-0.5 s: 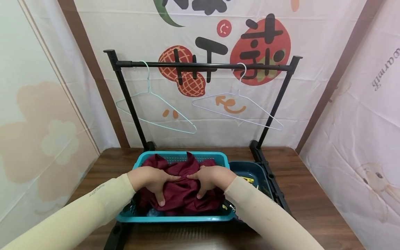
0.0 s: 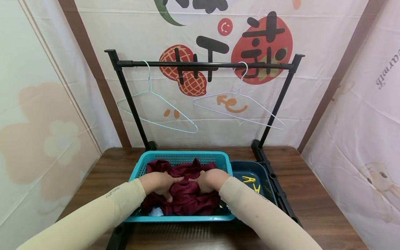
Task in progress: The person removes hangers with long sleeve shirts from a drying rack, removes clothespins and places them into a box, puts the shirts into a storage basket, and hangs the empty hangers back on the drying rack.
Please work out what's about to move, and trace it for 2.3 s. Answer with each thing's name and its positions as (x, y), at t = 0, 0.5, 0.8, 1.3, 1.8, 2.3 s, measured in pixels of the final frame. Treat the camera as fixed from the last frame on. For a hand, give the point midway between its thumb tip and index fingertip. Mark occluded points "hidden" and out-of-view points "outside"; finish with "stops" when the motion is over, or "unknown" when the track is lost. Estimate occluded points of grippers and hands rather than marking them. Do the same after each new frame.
left hand: (170, 188) (167, 185) (169, 181) (170, 178) (162, 178) (151, 177)
right hand: (185, 187) (186, 183) (189, 179) (194, 176) (206, 174) (222, 174)

